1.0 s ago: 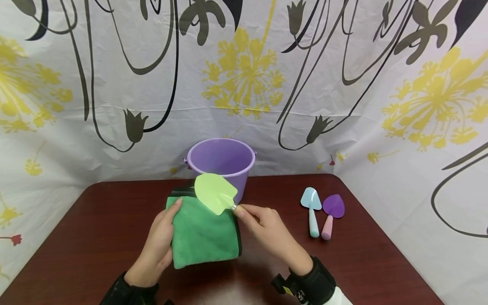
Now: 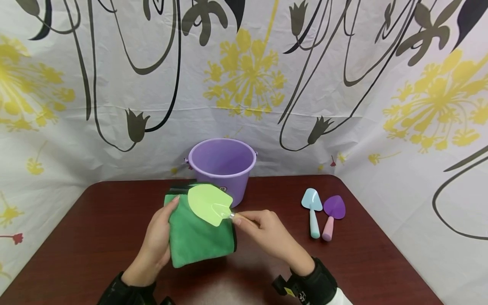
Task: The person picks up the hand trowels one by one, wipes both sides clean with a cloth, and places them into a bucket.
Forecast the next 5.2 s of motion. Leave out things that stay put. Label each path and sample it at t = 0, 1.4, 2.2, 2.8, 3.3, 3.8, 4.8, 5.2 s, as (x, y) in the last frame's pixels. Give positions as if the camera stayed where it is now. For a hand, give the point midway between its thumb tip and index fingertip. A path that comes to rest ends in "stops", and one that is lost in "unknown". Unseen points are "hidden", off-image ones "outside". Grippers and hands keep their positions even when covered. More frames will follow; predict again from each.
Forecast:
green folded cloth: (200, 229) (203, 233) (186, 223) (191, 228) (207, 237) (209, 238) (200, 233) (193, 228)
light green trowel with wooden handle: (222, 210) (218, 213) (219, 213) (218, 216) (217, 217) (217, 219) stops
left hand: (186, 202) (191, 202) (172, 196) (179, 200) (184, 197) (193, 201) (180, 194) (174, 193)
right hand: (234, 220) (231, 223) (232, 223) (230, 225) (231, 229) stops

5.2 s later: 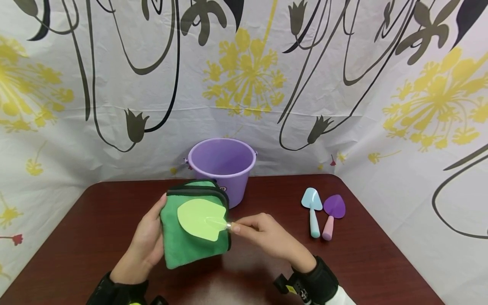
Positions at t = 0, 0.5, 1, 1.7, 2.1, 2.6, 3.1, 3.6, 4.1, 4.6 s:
green folded cloth: (193, 228) (182, 219) (182, 218) (183, 220) (191, 221) (189, 223) (191, 224) (195, 227) stops
light green trowel with wooden handle: (217, 223) (220, 221) (224, 218) (234, 200) (248, 183) (244, 170) (239, 165) (237, 158) (224, 162) (221, 170)
left hand: (174, 193) (154, 185) (151, 188) (154, 197) (165, 199) (164, 200) (170, 200) (175, 203) stops
right hand: (232, 231) (236, 229) (239, 224) (248, 210) (261, 195) (258, 180) (250, 170) (248, 160) (232, 161) (226, 169)

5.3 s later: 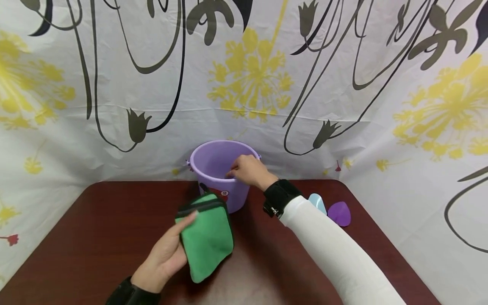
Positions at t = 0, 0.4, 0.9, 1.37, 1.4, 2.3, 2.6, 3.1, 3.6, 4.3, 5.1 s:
green folded cloth: (205, 236) (216, 245) (215, 240) (221, 239) (221, 240) (217, 239) stops
light blue trowel: (319, 204) (319, 204) (319, 204) (319, 204) (319, 204) (319, 204) (319, 204) (319, 204) (319, 204) (319, 204) (326, 221)
left hand: (200, 212) (207, 222) (212, 224) (212, 219) (211, 219) (207, 218) stops
right hand: (229, 177) (230, 178) (232, 179) (234, 179) (234, 179) (238, 179) (236, 179) (235, 171) (261, 183) (303, 208) (322, 229)

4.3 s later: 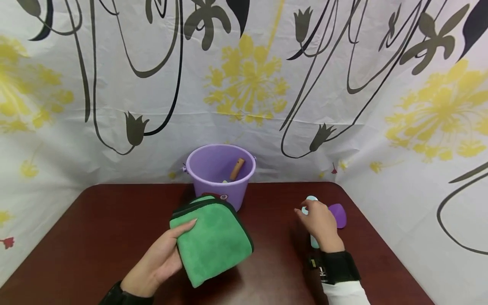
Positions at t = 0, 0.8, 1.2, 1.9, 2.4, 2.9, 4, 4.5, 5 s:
green folded cloth: (211, 239) (213, 238) (213, 238) (211, 239) (213, 241) (213, 241) (218, 246) stops
light blue trowel: (310, 203) (320, 218) (320, 220) (318, 219) (310, 213) (318, 208) (261, 227) (238, 245) (233, 250)
purple trowel with pink handle: (338, 218) (338, 218) (336, 213) (346, 227) stops
right hand: (300, 210) (319, 230) (319, 233) (320, 229) (310, 223) (304, 213) (260, 237) (246, 252) (242, 260)

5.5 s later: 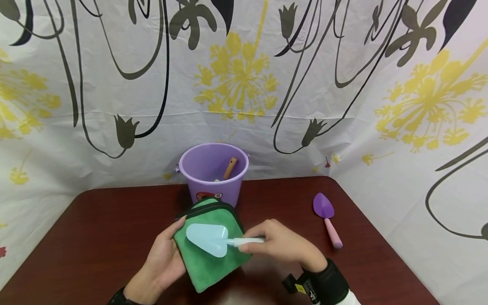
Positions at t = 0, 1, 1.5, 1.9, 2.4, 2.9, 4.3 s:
green folded cloth: (211, 246) (203, 240) (205, 243) (211, 249) (214, 251) (211, 249) (200, 240)
light blue trowel: (225, 241) (246, 234) (236, 238) (227, 245) (219, 252) (220, 250) (242, 237)
left hand: (194, 215) (188, 210) (191, 213) (197, 217) (201, 221) (198, 219) (185, 209)
right hand: (244, 253) (264, 246) (254, 251) (246, 256) (238, 261) (240, 259) (260, 248)

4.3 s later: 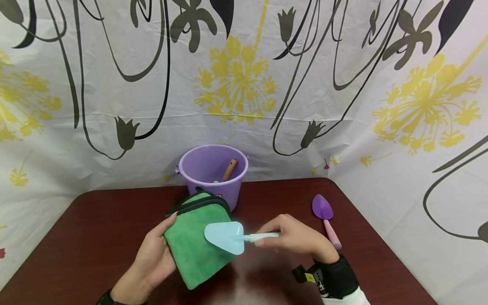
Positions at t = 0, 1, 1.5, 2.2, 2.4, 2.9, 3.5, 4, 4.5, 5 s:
green folded cloth: (200, 241) (198, 238) (197, 236) (196, 232) (196, 233) (201, 237) (202, 235) (201, 231) (199, 229) (204, 233)
light blue trowel: (242, 237) (242, 236) (237, 238) (236, 238) (236, 237) (234, 237) (228, 234) (224, 232) (221, 232) (218, 229)
right hand: (259, 248) (260, 247) (255, 248) (253, 249) (253, 249) (252, 249) (243, 246) (239, 245) (236, 243) (231, 241)

